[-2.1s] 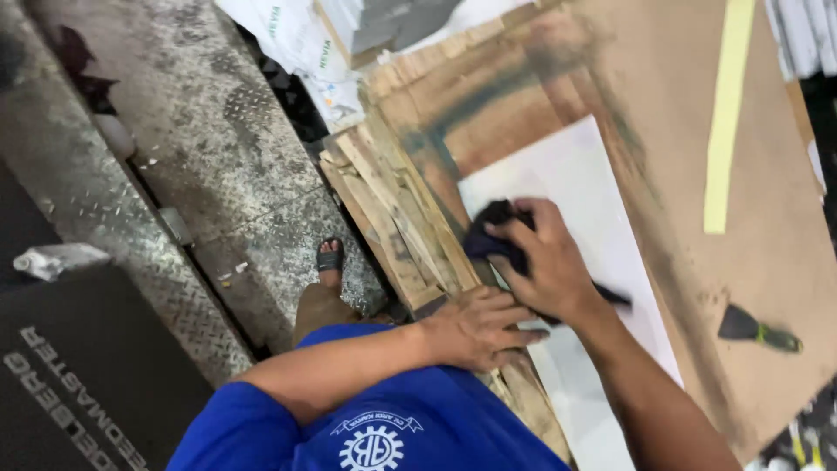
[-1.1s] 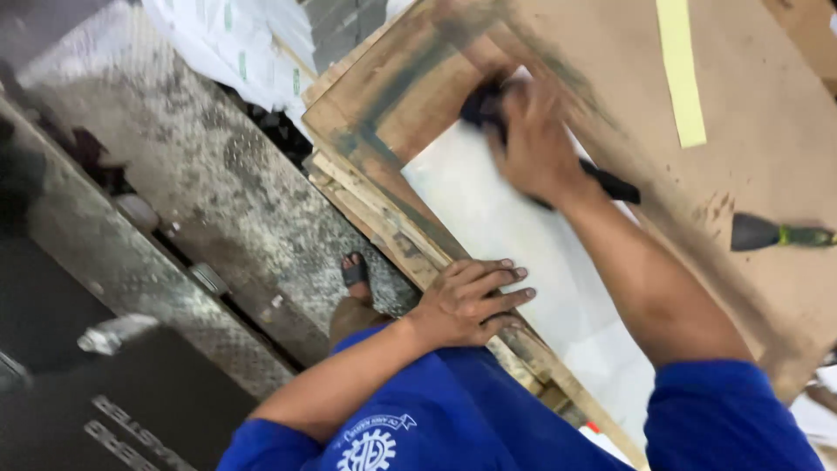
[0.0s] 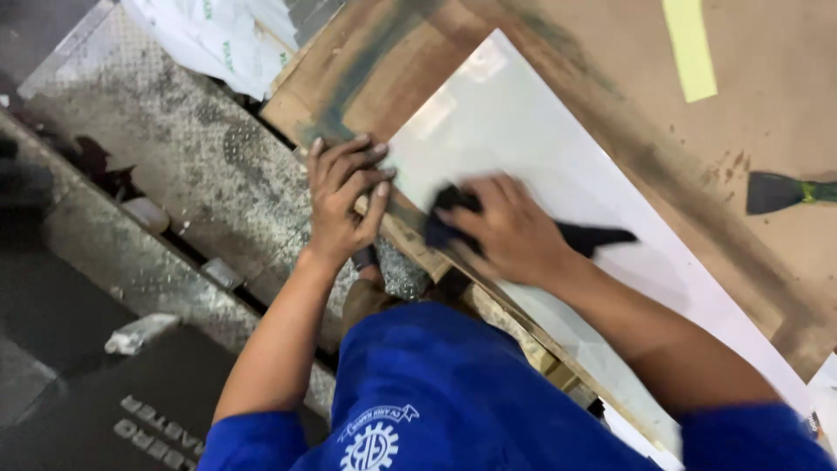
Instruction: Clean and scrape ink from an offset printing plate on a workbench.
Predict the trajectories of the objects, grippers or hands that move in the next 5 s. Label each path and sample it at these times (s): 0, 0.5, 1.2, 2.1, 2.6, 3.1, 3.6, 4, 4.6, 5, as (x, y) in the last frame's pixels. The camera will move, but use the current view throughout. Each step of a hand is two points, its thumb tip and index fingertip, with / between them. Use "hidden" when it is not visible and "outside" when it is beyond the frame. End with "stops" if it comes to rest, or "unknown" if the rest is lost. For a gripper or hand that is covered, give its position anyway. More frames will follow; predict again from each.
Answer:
long white glossy printing plate sheet: (615, 268) (620, 272) (623, 284) (677, 330) (663, 307) (734, 334) (608, 308) (581, 241) (577, 226) (566, 221)
black cleaning rag: (451, 217) (450, 108) (677, 255) (734, 371) (739, 412) (719, 437) (629, 465) outside (564, 288) (640, 267)
left hand: (385, 186)/(386, 177) (362, 191)/(368, 183) (382, 217)/(389, 207) (619, 226)/(618, 203) (710, 255)/(714, 221) (690, 233)/(722, 255) (441, 247)/(500, 271) (460, 263)/(500, 250) (488, 272)/(489, 264) (489, 274)/(492, 269)
right hand: (460, 251)/(447, 217) (455, 140)/(466, 104) (655, 263)/(713, 266) (717, 368)/(751, 379) (734, 411)/(757, 415) (720, 433)/(733, 435) outside/(760, 447) outside (551, 309)/(573, 295) (611, 282)/(660, 281)

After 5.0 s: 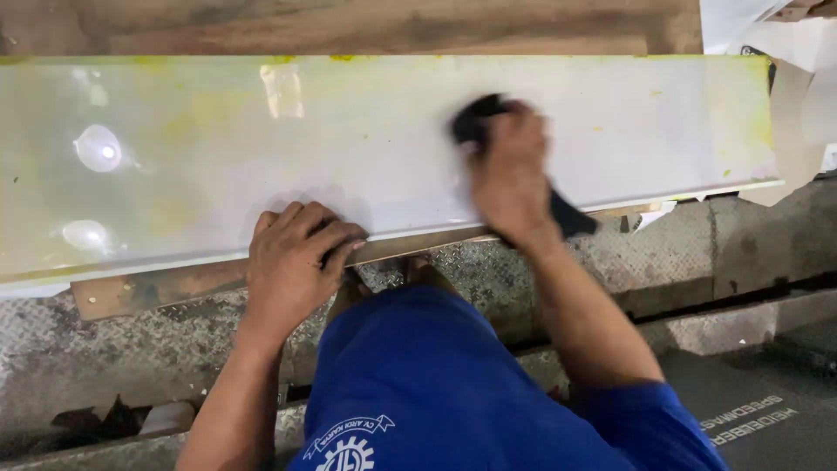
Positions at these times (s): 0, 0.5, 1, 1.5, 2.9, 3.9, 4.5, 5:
long white glossy printing plate sheet: (373, 147) (392, 148) (398, 146) (411, 142) (388, 168) (355, 172) (340, 147) (349, 155)
black cleaning rag: (480, 123) (612, 49) (661, 49) (631, 76) (312, 147) (51, 277) (33, 267) (67, 297)
left hand: (356, 241)/(354, 235) (355, 242)/(355, 233) (355, 240)/(354, 232) (366, 239)/(365, 228) (355, 240)/(345, 232) (390, 251)/(379, 241) (396, 242)/(385, 233) (402, 252)/(393, 237)
right hand: (474, 153)/(501, 121) (592, 65)/(635, 51) (640, 56)/(684, 38) (614, 97)/(643, 71) (322, 167)/(301, 133) (83, 286)/(39, 270) (68, 277)/(31, 248) (107, 304)/(61, 284)

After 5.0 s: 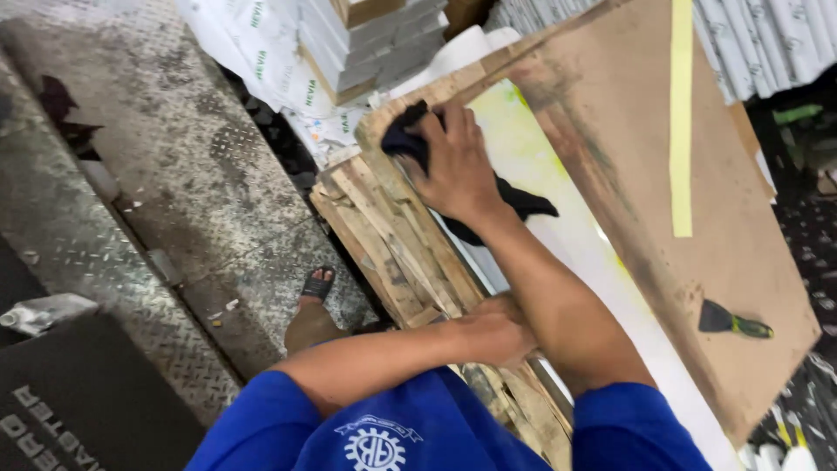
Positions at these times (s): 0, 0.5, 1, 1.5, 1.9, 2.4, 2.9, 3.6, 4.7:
long white glossy printing plate sheet: (595, 281) (569, 320) (553, 305) (559, 311) (591, 307) (619, 332) (601, 337) (625, 346) (637, 349)
black cleaning rag: (409, 139) (475, 102) (516, 91) (455, 155) (446, 162) (492, 169) (609, 217) (668, 320) (524, 260)
left hand: (539, 354)/(546, 340) (511, 317)/(507, 306) (504, 316)/(502, 304) (508, 318)/(503, 305) (510, 315)/(505, 300) (511, 313)/(502, 299) (522, 315)/(512, 304) (509, 305)/(497, 285) (494, 297)/(488, 281)
right hand: (409, 165)/(420, 133) (468, 134)/(477, 112) (512, 102)/(541, 80) (474, 160)/(490, 133) (470, 172)/(483, 150) (507, 186)/(513, 167) (593, 228)/(624, 221) (648, 319)/(675, 318) (508, 290)/(532, 269)

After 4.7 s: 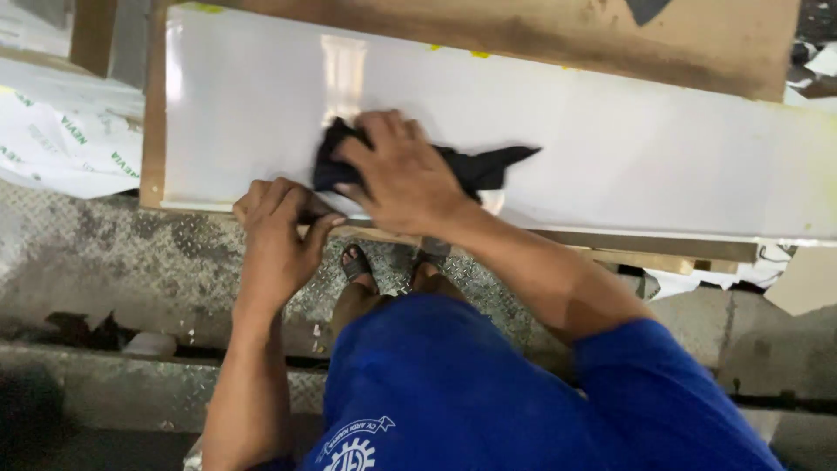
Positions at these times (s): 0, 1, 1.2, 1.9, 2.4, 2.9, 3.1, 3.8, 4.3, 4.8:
long white glossy printing plate sheet: (504, 133) (530, 157) (524, 156) (508, 159) (463, 148) stops
black cleaning rag: (343, 157) (786, 122) (707, 106) (696, 125) (619, 114) (737, 122) (763, 125) (679, 179) (800, 206) (804, 187)
left hand: (341, 218)/(320, 212) (495, 183)/(490, 126) (492, 181)/(489, 124) (487, 178)/(485, 124) (425, 227)/(451, 210) (419, 232)/(441, 211) (415, 232)/(439, 208) (421, 228)/(440, 204) (420, 229)/(436, 210) (419, 231)/(436, 216)
right hand: (358, 196)/(359, 156) (736, 131)/(778, 121) (698, 121)/(748, 110) (671, 152)/(703, 141) (605, 136)/(634, 118) (721, 134)/(763, 125) (725, 139)/(760, 130) (683, 191)/(721, 182) (749, 205)/(786, 207) (769, 184)/(801, 192)

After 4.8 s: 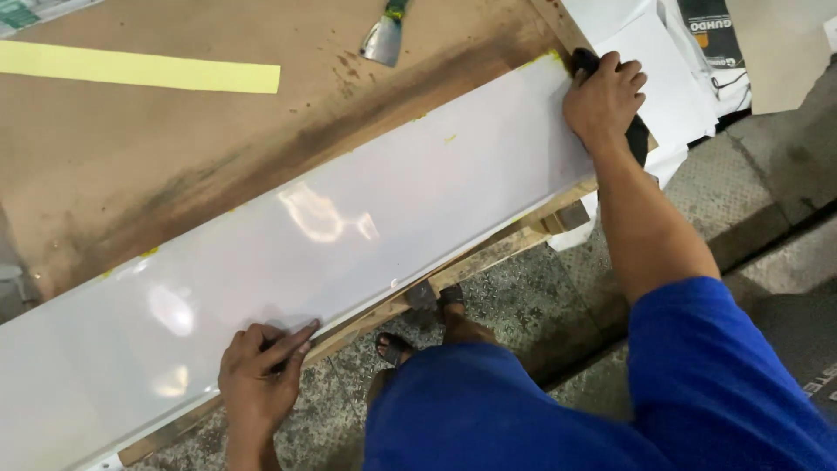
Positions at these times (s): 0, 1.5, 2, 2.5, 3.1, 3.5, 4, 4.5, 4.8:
long white glossy printing plate sheet: (281, 262) (255, 301) (273, 305) (300, 279) (286, 285) (350, 264) (406, 242) (417, 245) (422, 238)
black cleaning rag: (586, 65) hidden (341, 51) (354, 51) (370, 51) stops
scraper with green and black handle: (388, 27) (388, 27) (388, 27) (388, 27) (388, 27) (438, 70) (618, 66) (607, 98) (603, 91)
left hand: (304, 348)/(305, 328) (296, 365)/(295, 349) (322, 370)/(314, 361) (389, 294)/(372, 265) (385, 297)/(378, 275) (506, 219)/(493, 205) (594, 191)/(578, 153) (589, 199)/(572, 159) (588, 198)/(574, 158)

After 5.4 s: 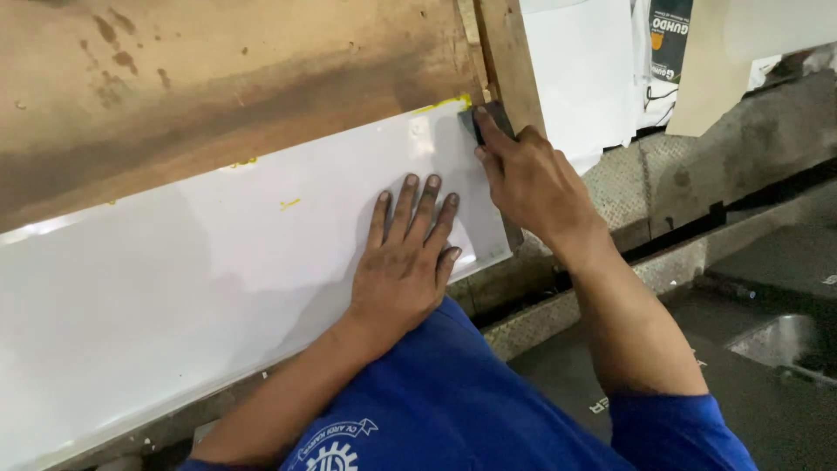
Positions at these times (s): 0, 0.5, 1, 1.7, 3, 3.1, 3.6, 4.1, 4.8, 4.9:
long white glossy printing plate sheet: (222, 275) (210, 283) (212, 282) (218, 294) (196, 302) (197, 302) (156, 305) (139, 299) (151, 292) (154, 301)
scraper with green and black handle: (489, 130) (488, 122) (488, 152) (496, 202) (474, 137) (464, 122) (488, 157) (410, 174) (393, 144) (398, 158)
left hand: (458, 255)/(454, 201) (458, 257)/(456, 203) (453, 247)/(450, 195) (447, 247)/(443, 192) (445, 253)/(441, 198) (446, 254)/(441, 198) (399, 269)/(390, 222) (430, 219)/(378, 161) stops
right hand: (484, 154)/(481, 112) (484, 152)/(482, 109) (490, 181)/(488, 140) (492, 222)/(483, 185) (466, 148)/(463, 102) (456, 129)/(452, 82) (491, 158)/(465, 119) (442, 162)/(413, 120) (419, 141)/(396, 89) (431, 156)/(404, 111)

